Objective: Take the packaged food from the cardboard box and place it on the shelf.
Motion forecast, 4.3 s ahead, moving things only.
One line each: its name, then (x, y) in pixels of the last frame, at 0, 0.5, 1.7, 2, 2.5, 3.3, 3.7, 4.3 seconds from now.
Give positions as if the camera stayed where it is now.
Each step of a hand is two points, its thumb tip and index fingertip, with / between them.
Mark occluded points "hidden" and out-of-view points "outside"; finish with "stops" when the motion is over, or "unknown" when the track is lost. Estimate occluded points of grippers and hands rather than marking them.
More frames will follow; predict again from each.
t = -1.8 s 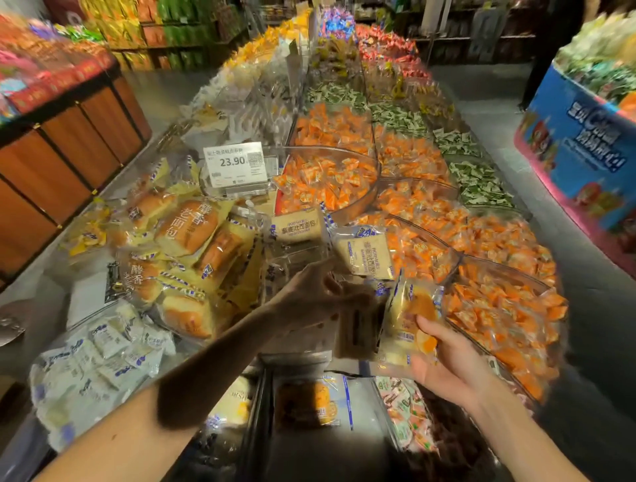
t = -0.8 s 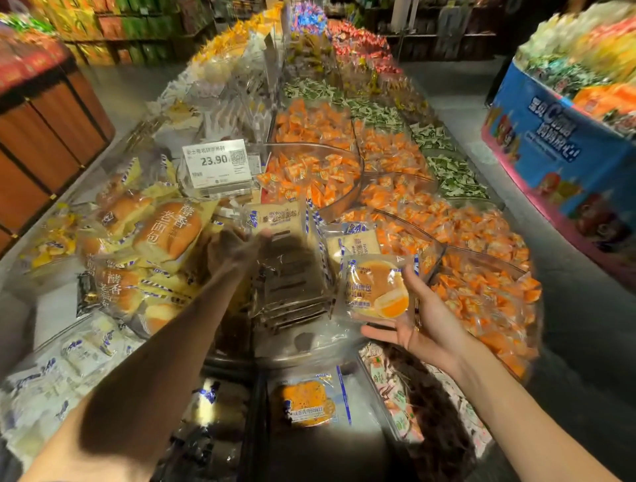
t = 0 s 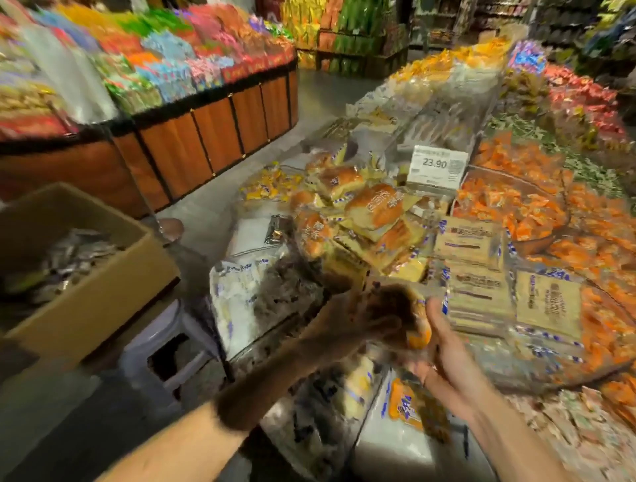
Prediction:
round orange cake in clear wrapper: (399, 316) (240, 299) (241, 213) (265, 192) (317, 128) (376, 169) hidden hidden
left hand: (381, 333)/(373, 319) (237, 314)/(236, 303) (232, 211)/(242, 204) (258, 189)/(269, 180) (316, 132)/(319, 122) (374, 174)/(385, 172) (334, 130)/(331, 133) (92, 239)/(90, 242)
right hand: (425, 300)/(392, 305) (248, 297)/(257, 305) (240, 222)/(245, 224) (260, 202)/(263, 205) (312, 129)/(315, 134) (368, 165)/(369, 170) (348, 133)/(348, 136) (116, 217)/(120, 221)

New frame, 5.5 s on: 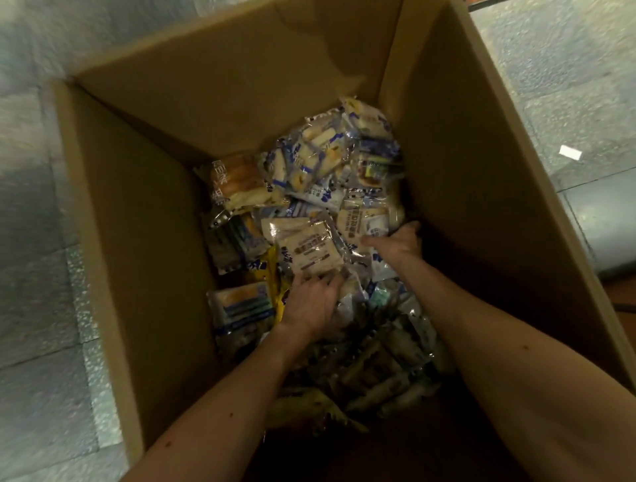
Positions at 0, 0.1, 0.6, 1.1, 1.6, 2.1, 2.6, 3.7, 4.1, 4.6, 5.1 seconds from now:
small white and blue bread packet: (348, 296) (345, 283) (327, 270) outside hidden hidden outside outside outside stops
small white and blue bread packet: (379, 244) (379, 248) (418, 251) hidden hidden hidden hidden hidden hidden hidden outside
left hand: (347, 310)/(346, 263) (354, 299)/(338, 257) (349, 244)/(338, 249) outside unknown
right hand: (359, 238)/(402, 229) (361, 238)/(402, 227) (391, 242)/(399, 230) unknown

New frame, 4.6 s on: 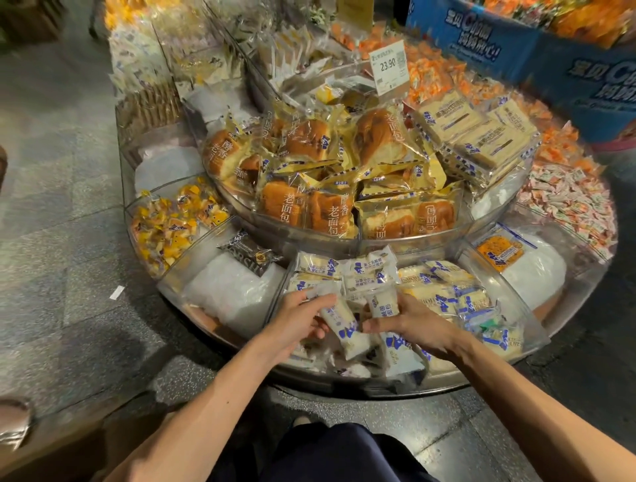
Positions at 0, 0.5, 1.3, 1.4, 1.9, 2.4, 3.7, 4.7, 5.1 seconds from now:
small white and blue bread packet: (343, 323) (317, 266) (311, 258) (311, 258) (311, 258) (311, 258) (311, 258) hidden hidden
small white and blue bread packet: (393, 336) (396, 308) (359, 301) (343, 294) (311, 290) (310, 279) (310, 279) hidden hidden
small white and blue bread packet: hidden hidden hidden hidden (382, 309) (353, 303) (365, 266) hidden hidden
left hand: (336, 301)/(336, 299) (310, 259)/(306, 268) (360, 286)/(358, 270) (342, 280)/(338, 266) (306, 279)/(288, 287) (340, 288)/(347, 318) (300, 239)/(292, 237) outside outside
right hand: (357, 331)/(356, 312) (372, 289)/(388, 282) (326, 301)/(344, 278) (331, 286)/(351, 276) (376, 279)/(371, 268) (363, 282)/(357, 259) (341, 270)/(352, 254) outside outside

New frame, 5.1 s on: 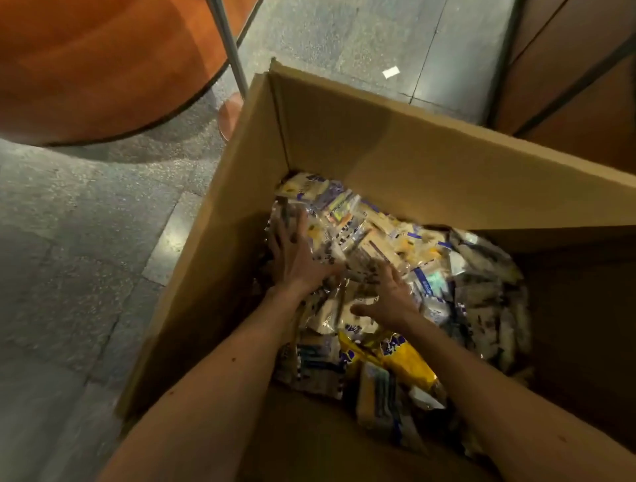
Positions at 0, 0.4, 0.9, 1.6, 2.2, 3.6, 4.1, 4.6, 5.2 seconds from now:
yellow and blue cake packet: hidden hidden (328, 259) (479, 229) hidden hidden outside outside outside
beige toast packet: (380, 252) (380, 252) (362, 266) (606, 278) hidden hidden hidden hidden hidden
left hand: (353, 268)/(299, 206) (330, 310)/(319, 228) (344, 286)/(322, 260) (496, 290)/(437, 234) unknown
right hand: (351, 310)/(376, 262) (364, 321)/(383, 277) (362, 286)/(388, 247) (572, 305)/(599, 252) unknown

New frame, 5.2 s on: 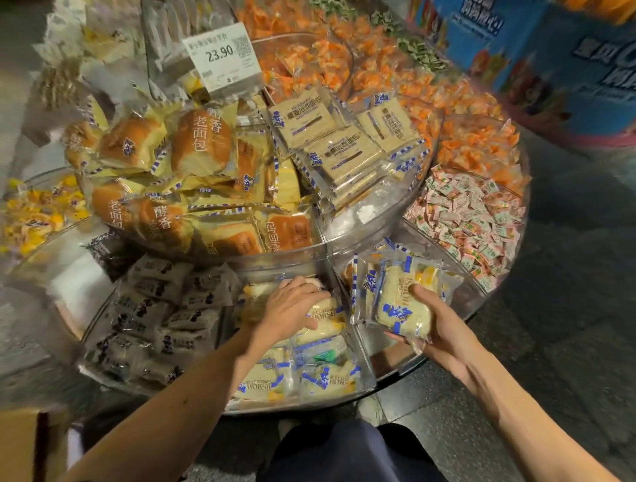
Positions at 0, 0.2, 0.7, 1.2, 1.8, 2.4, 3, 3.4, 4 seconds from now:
yellow and blue cake packet: (405, 300) (399, 300) (359, 304) (301, 285) (320, 334) (302, 315) (310, 319) (315, 321) (315, 321)
beige toast packet: (366, 291) (358, 292) (356, 290) (354, 288) (374, 282) (367, 294) (342, 301) (295, 251) (407, 251)
beige toast packet: hidden hidden hidden (394, 260) (406, 252) (403, 261) (362, 258) (384, 274) (451, 241)
left hand: (319, 321)/(331, 287) (320, 321)/(326, 292) (355, 288)/(347, 243) (297, 290)/(287, 274) (322, 336)/(305, 318) (313, 324)/(288, 315) (320, 281)/(312, 281) (287, 254)/(272, 236) (398, 251)/(383, 252)
right hand: (409, 290)/(394, 285) (402, 292)/(387, 286) (358, 295)/(351, 288) (366, 276)/(358, 282) (388, 272)/(377, 279) (381, 283)/(369, 286) (393, 267)/(349, 273) (410, 252)/(379, 257) (435, 261)/(424, 247)

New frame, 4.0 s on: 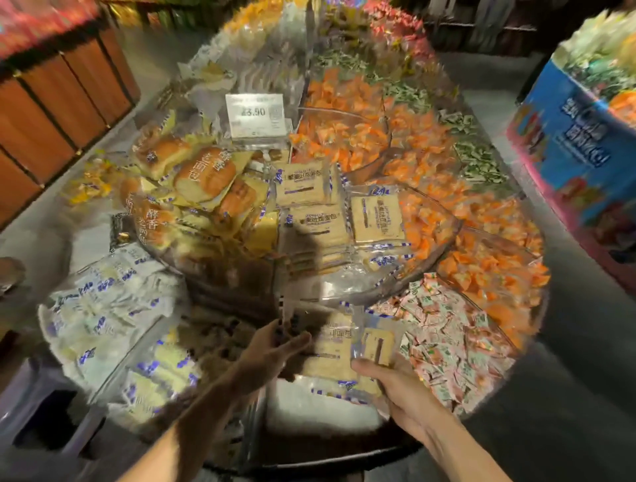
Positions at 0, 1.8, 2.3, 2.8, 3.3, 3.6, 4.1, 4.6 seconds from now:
beige toast packet: (324, 344) (327, 340) (320, 345) (304, 339) hidden hidden hidden hidden
beige toast packet: (378, 356) (443, 293) (417, 313) (387, 323) (311, 352) (306, 341) (289, 350) hidden
left hand: (315, 340)/(310, 334) (300, 337)/(294, 316) (297, 346)/(294, 336) (330, 338)/(332, 351) (292, 361)/(276, 328) (285, 331)/(285, 323) (235, 303)/(231, 313) outside
right hand: (349, 369)/(350, 349) (443, 284)/(432, 278) (418, 307)/(406, 301) (391, 320)/(378, 315) (339, 361)/(348, 355) (330, 359)/(342, 348) (294, 321)/(295, 323) outside

